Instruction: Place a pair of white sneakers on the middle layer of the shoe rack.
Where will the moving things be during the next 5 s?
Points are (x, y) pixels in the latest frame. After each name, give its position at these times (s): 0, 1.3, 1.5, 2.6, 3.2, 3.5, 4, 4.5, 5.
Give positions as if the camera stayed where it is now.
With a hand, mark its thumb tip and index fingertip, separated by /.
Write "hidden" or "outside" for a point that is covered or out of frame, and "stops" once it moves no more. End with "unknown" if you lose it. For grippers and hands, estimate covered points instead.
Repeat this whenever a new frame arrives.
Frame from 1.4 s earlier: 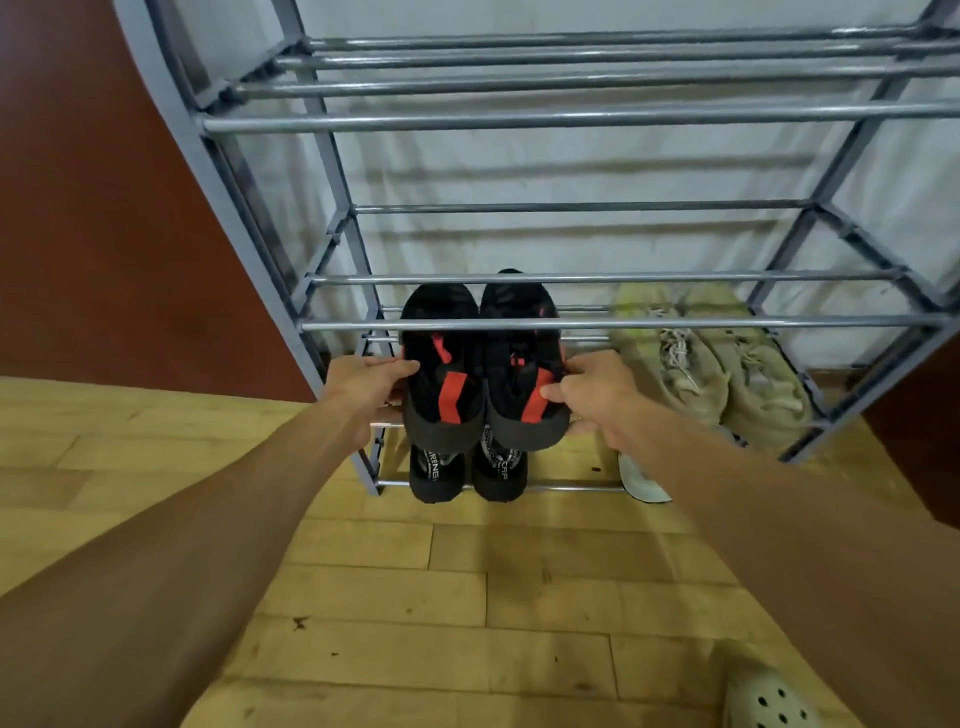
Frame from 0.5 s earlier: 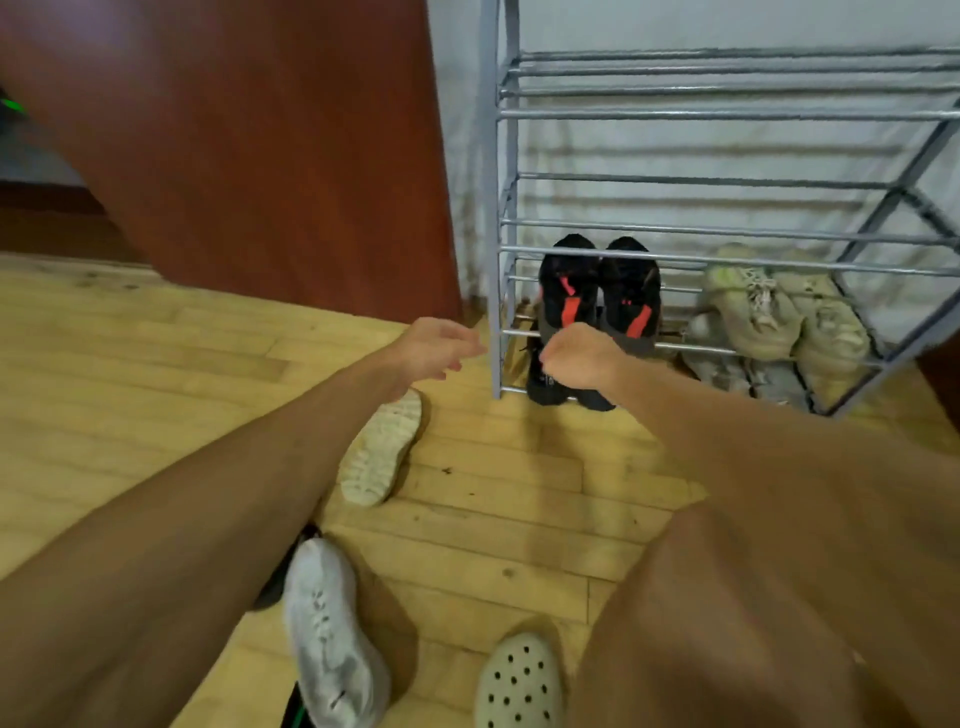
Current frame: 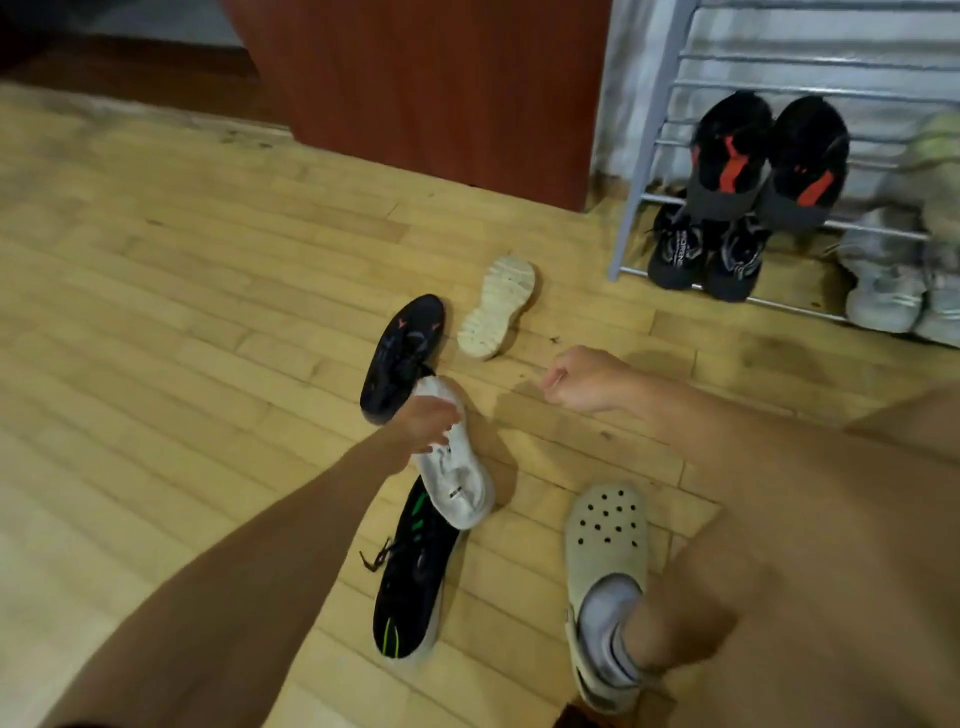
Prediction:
white sneaker: (451, 455) (496, 325) (590, 228) outside outside outside outside outside outside
left hand: (455, 416)/(460, 425) (488, 385)/(468, 351) (562, 311)/(558, 258) outside outside outside outside outside outside
right hand: (548, 384)/(543, 388) (564, 376)/(568, 360) (612, 327)/(611, 295) outside outside outside outside outside outside

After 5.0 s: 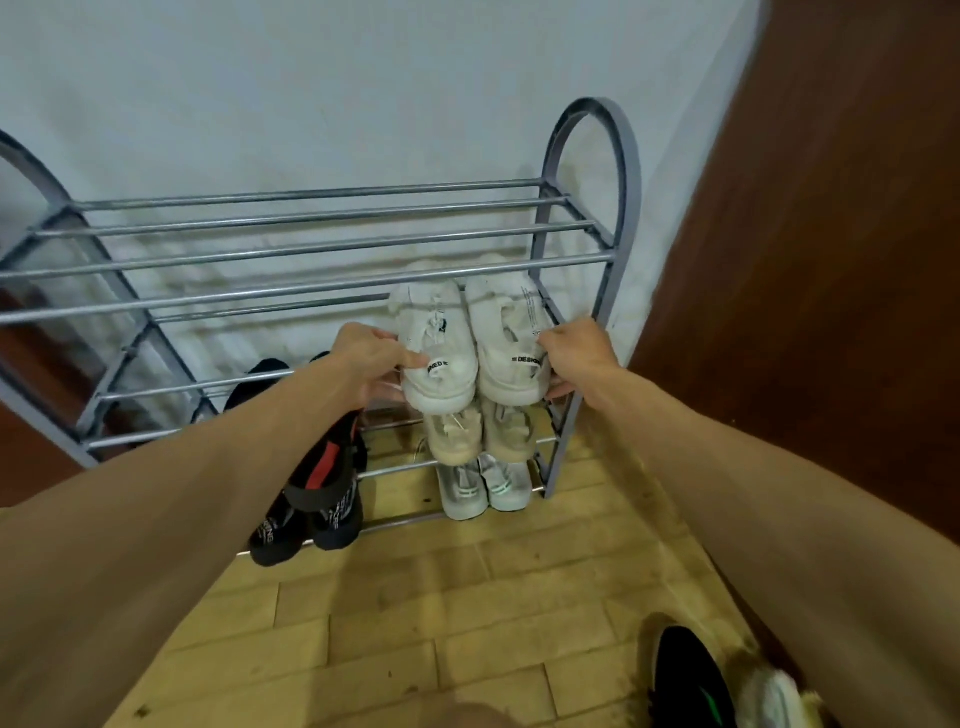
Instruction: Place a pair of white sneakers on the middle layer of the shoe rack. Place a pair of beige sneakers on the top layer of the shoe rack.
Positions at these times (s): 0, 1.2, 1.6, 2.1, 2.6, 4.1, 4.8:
beige sneaker with pink accents: (775, 701) (775, 701) (775, 701) outside (725, 613) (37, 693) (201, 641)
left hand: (433, 368)/(410, 349) outside/(821, 695) outside outside outside/(720, 714) outside outside
right hand: (543, 337)/(535, 349) (818, 687)/(790, 644) outside outside outside/(785, 724) outside (192, 703)/(211, 677)

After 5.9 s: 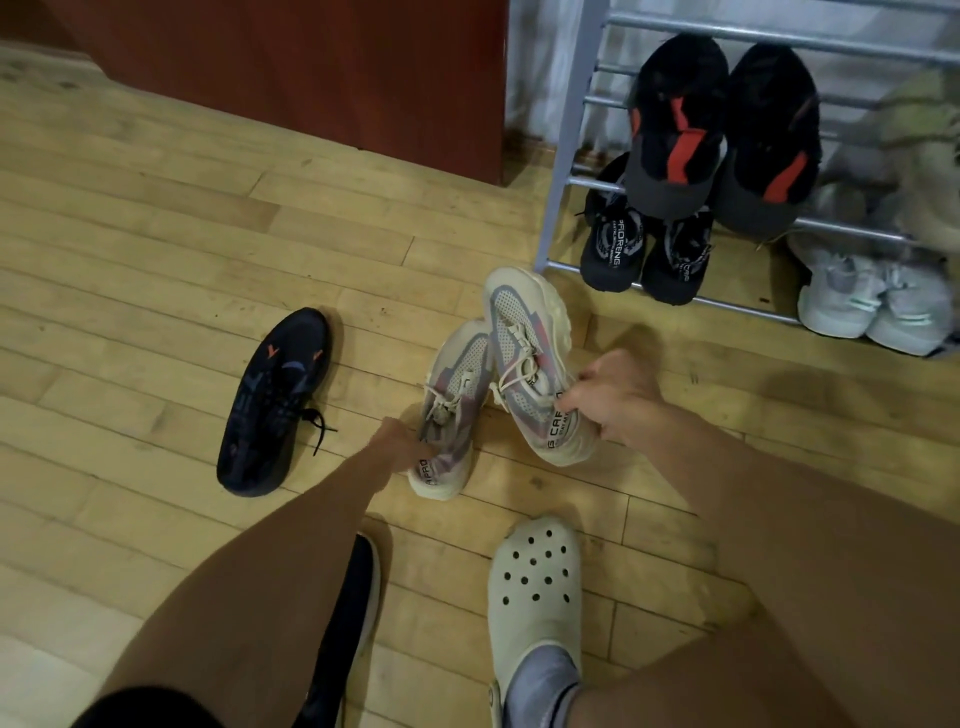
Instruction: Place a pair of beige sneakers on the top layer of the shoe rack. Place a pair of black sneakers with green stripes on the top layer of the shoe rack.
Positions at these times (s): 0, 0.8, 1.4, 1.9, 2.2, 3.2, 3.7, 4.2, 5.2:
beige sneaker with pink accents: (538, 365) (753, 245) outside outside outside stops
beige sneaker with pink accents: (451, 408) (491, 252) outside outside stops
black sneaker with green stripes: (345, 630) (345, 630) hidden hidden hidden (317, 669) (338, 670) (337, 439) outside
left hand: (446, 449)/(414, 442) (455, 341)/(420, 313) outside outside outside (290, 659)/(264, 632) (300, 725)/(305, 714) (266, 518)/(285, 492) unknown
right hand: (547, 408)/(563, 401) (779, 339)/(803, 327) outside outside outside (431, 525)/(395, 507) (429, 570)/(398, 546) (399, 512)/(454, 446) outside

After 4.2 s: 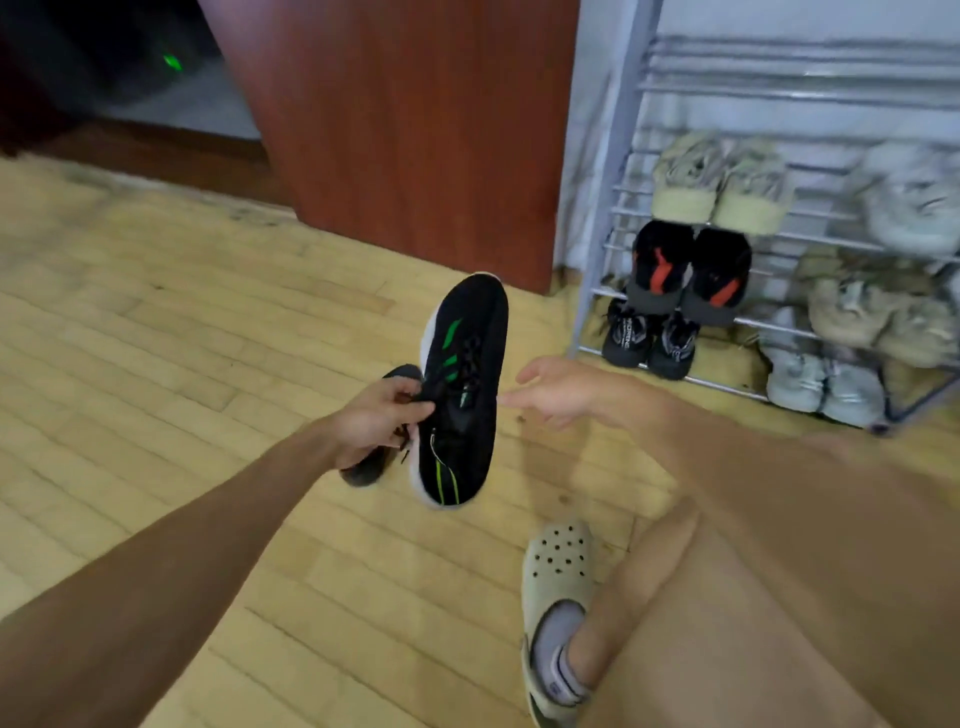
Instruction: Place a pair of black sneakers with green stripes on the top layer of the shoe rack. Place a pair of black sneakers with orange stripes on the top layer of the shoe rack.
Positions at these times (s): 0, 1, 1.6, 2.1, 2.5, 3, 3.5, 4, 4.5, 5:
black sneaker with green stripes: (459, 390) outside outside outside outside outside outside outside outside outside
left hand: (430, 411)/(434, 408) outside outside outside outside outside outside outside outside outside
right hand: (500, 395)/(520, 390) outside outside outside outside outside outside outside outside outside

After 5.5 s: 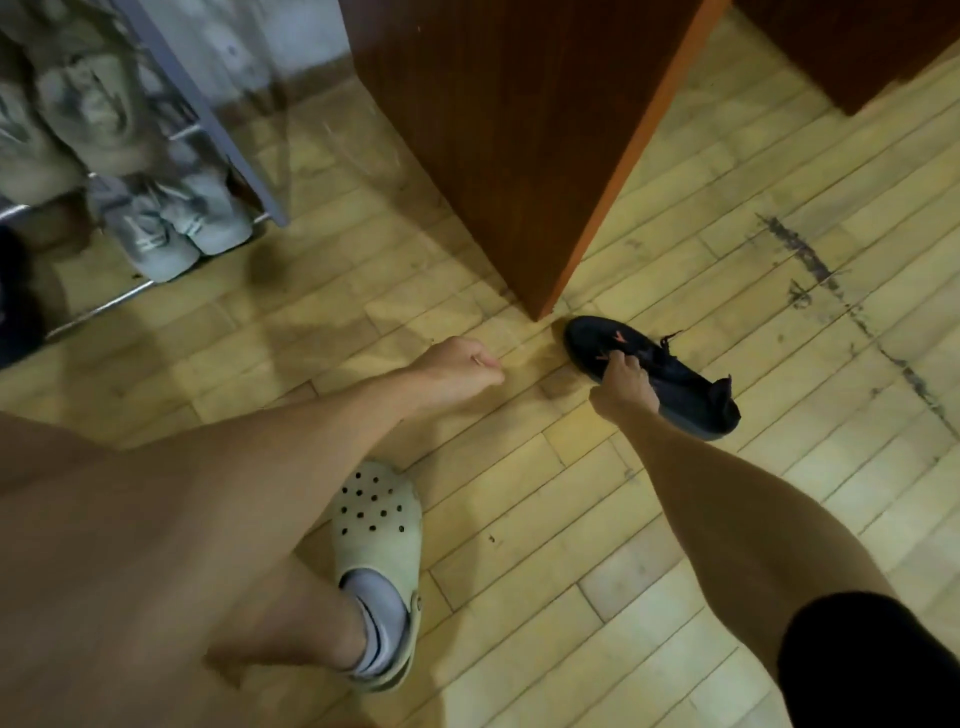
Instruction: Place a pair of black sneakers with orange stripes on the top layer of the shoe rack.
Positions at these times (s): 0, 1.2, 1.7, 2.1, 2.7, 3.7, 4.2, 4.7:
black sneaker with orange marks: (654, 377) (486, 436) (385, 336) outside hidden outside outside outside
left hand: (509, 376)/(503, 368) (401, 396)/(405, 395) (315, 336)/(308, 314) outside unknown
right hand: (605, 394)/(612, 360) (499, 469)/(517, 430) (405, 377)/(425, 326) outside unknown

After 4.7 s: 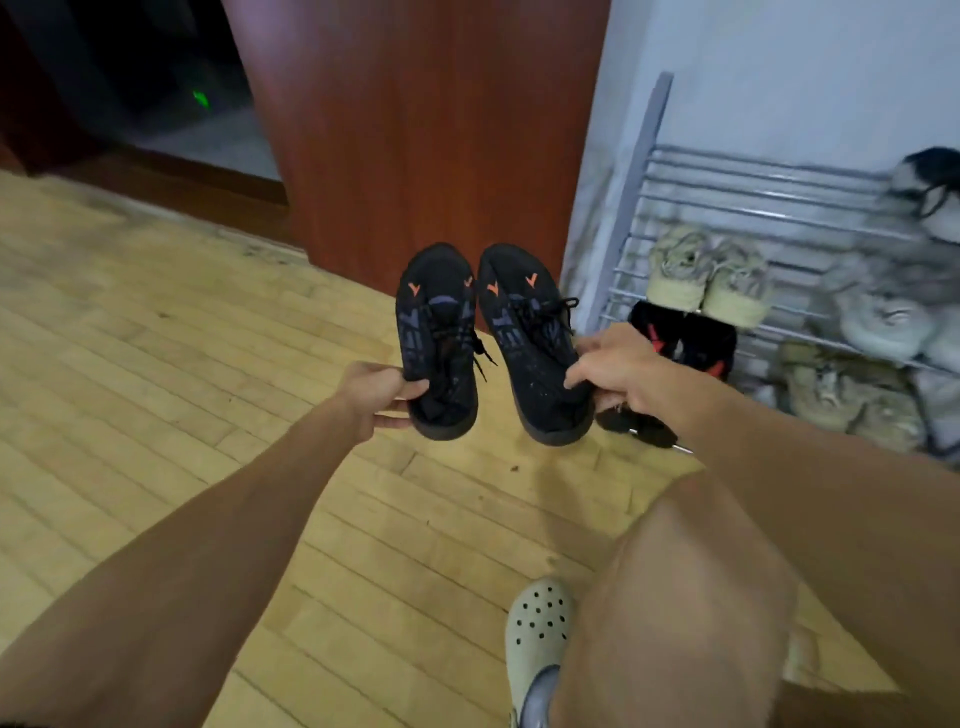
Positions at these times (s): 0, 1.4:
black sneaker with orange marks: (535, 344) (826, 165)
black sneaker with orange marks: (438, 341) (797, 127)
left hand: (429, 387)/(426, 382) (735, 158)/(719, 163)
right hand: (564, 384)/(567, 371) (842, 170)/(842, 177)

